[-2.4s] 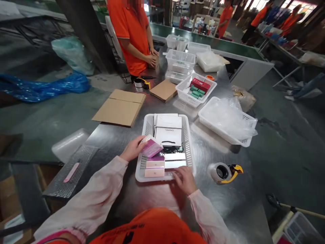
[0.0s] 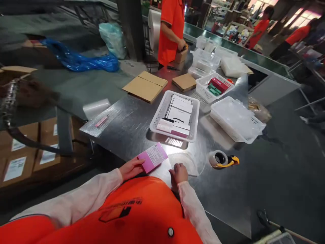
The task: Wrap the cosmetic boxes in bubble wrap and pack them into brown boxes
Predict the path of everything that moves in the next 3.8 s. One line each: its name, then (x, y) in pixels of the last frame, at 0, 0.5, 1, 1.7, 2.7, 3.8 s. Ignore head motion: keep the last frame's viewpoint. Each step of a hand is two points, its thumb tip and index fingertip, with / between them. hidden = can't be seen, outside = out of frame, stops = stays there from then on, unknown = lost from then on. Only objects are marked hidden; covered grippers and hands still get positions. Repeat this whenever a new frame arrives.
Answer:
pink cosmetic box: (153, 157) (163, 159) (165, 162) (162, 164) (167, 147) (165, 159)
clear bubble wrap pouch: (183, 163) (180, 167) (177, 168) (170, 158) (168, 146) (163, 157)
left hand: (146, 161)/(150, 153) (156, 160)/(157, 155) (155, 169)/(159, 159) (160, 166)/(160, 160) (160, 154)/(160, 152) (157, 157)/(162, 144)
right hand: (172, 169)/(173, 169) (170, 158)/(170, 165) (178, 158)/(173, 163) (169, 156)/(170, 152) (157, 157)/(155, 151) (176, 163)/(180, 154)

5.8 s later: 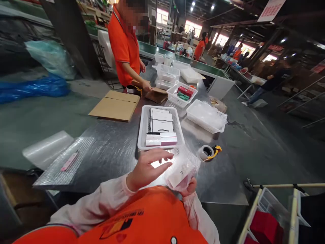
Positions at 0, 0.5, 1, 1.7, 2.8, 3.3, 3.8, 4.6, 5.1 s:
pink cosmetic box: (182, 176) (177, 169) (172, 161) (169, 165) (174, 163) (173, 166) (162, 163) (146, 158) (145, 162)
clear bubble wrap pouch: (182, 171) (182, 169) (169, 172) (167, 170) (171, 165) (169, 169) (171, 167) (187, 169) (183, 172)
left hand: (170, 160)/(173, 158) (174, 172)/(171, 149) (164, 161)/(169, 154) (163, 169)/(163, 153) (158, 159)/(158, 157) unknown

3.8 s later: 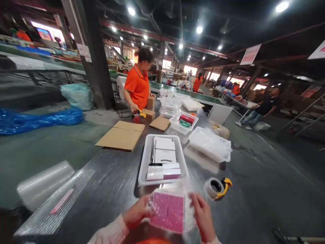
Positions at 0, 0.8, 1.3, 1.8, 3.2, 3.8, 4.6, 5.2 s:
pink cosmetic box: (163, 201) (145, 194) (144, 199) hidden (158, 209) stops
clear bubble wrap pouch: (174, 207) (192, 209) (188, 213) (185, 216) stops
folded white shipping labels: hidden hidden hidden hidden hidden (169, 146) (183, 161) (177, 184)
right hand: (192, 192)/(188, 198) (209, 201)/(206, 204) unknown

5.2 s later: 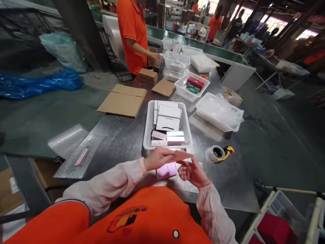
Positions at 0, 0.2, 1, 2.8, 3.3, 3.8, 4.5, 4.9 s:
folded white shipping labels: (182, 156) (175, 167) (172, 179) (172, 158) (177, 157) (175, 169) (173, 168) (197, 168)
left hand: (176, 158)/(176, 161) (175, 161)/(171, 164) (173, 188)/(168, 186) (165, 130)/(163, 132) (173, 142)/(172, 138) (169, 153)/(174, 160) (172, 158)/(173, 166) (170, 170)/(169, 158)
right hand: (188, 156)/(178, 163) (180, 170)/(176, 167) (173, 186)/(171, 171) (176, 175)/(176, 168) (179, 173)/(177, 169) (179, 167)/(182, 168) (176, 166)/(181, 164) (194, 166)/(194, 159)

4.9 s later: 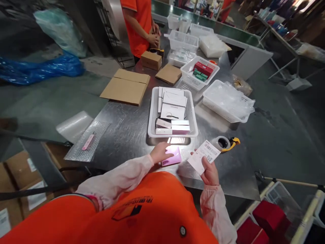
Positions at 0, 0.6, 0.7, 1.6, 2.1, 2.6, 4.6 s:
pink cosmetic box: (172, 156) (173, 155) (172, 155) (169, 157) (168, 162) (168, 161) hidden
folded white shipping labels: (204, 157) (205, 162) (203, 162) (200, 167) (195, 167) (195, 166) (196, 163)
left hand: (175, 158)/(174, 147) (167, 148)/(176, 154) (165, 145)/(176, 155) (144, 171)/(170, 150) (144, 175)/(166, 155) (146, 172)/(170, 155) unknown
right hand: (202, 155)/(200, 148) (204, 160)/(203, 152) (202, 160)/(201, 151) (200, 165)/(194, 152) (194, 167)/(187, 158) (194, 176)/(190, 158) (193, 171)/(191, 156)

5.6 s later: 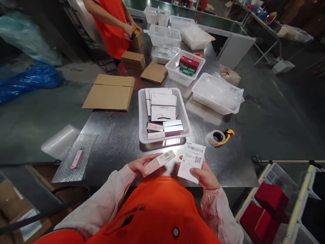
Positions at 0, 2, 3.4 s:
pink cosmetic box: (158, 163) (175, 123) (175, 123)
bundle of white Chanel paper bags: (162, 104) (161, 82) (160, 91)
folded white shipping labels: (191, 162) (196, 136) (194, 132)
left hand: (145, 175)/(163, 155) (158, 82)/(159, 76) (169, 110)/(173, 109)
right hand: (190, 170)/(186, 154) (194, 138)/(191, 132) (193, 135)/(190, 128)

